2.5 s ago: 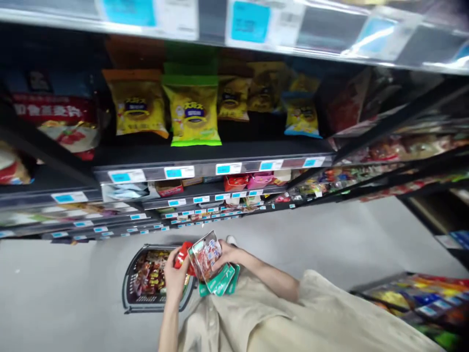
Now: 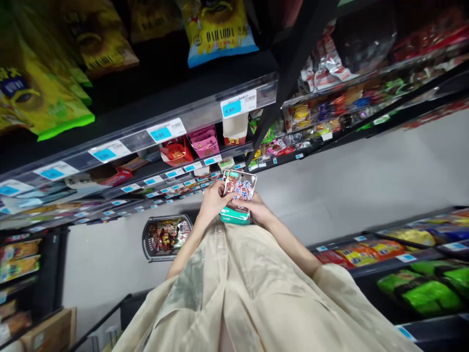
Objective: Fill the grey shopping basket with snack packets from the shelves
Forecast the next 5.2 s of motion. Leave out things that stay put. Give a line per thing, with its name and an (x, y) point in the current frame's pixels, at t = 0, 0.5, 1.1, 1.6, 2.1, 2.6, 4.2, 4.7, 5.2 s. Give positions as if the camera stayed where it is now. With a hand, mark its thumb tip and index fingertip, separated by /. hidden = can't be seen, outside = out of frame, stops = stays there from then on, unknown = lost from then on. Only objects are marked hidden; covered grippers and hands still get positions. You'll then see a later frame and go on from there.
stack of brown and teal snack packets: (238, 194) (232, 200) (238, 195) (244, 197) (247, 191) (240, 192) (215, 184) (217, 213) (224, 237)
left hand: (235, 192)/(228, 189) (210, 191)/(209, 185) (232, 194)/(222, 187) (244, 209)/(238, 194) (243, 205)/(235, 195) (223, 197)/(218, 192) (201, 181)/(190, 172) unknown
right hand: (233, 202)/(232, 191) (243, 193)/(241, 190) (249, 184)/(254, 181) (259, 184)/(253, 184) (248, 187)/(250, 184) (256, 182)/(254, 180) (219, 192)/(217, 176) (228, 211)/(215, 194) (237, 234)/(226, 214)

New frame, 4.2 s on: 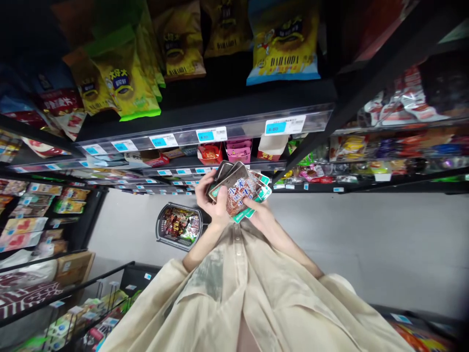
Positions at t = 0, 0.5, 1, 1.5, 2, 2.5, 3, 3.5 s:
stack of brown and teal snack packets: (239, 191) (234, 217) (235, 241) (239, 235) (224, 220) (207, 209) (209, 179) (196, 158)
right hand: (241, 199)/(243, 184) (245, 219)/(237, 200) (247, 243)/(241, 221) (242, 240)/(242, 221) (237, 229)/(229, 212) (205, 214)/(211, 203) (201, 186)/(211, 170) (185, 162)/(201, 146)

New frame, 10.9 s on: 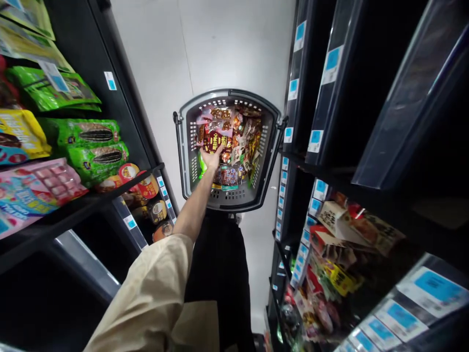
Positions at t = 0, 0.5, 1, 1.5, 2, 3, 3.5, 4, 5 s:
bunch of dark maroon snack packets with yellow lettering: (218, 145) (211, 151) (166, 321) hidden hidden hidden hidden hidden hidden
left hand: (222, 146)/(207, 144) (214, 155)/(209, 154) (198, 204)/(193, 195) unknown

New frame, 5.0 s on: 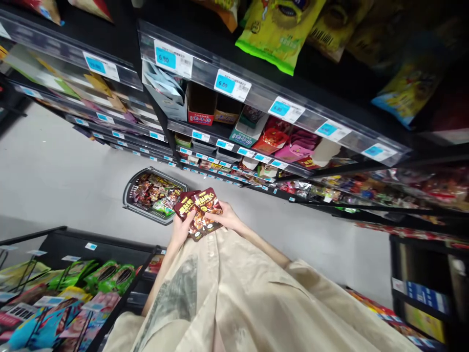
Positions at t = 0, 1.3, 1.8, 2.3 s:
bunch of dark maroon snack packets with yellow lettering: (199, 212) (272, 229) (277, 235) (273, 237)
right hand: (206, 217)/(206, 207) (271, 247)/(258, 232) (274, 249)/(260, 232) (278, 246)/(258, 232)

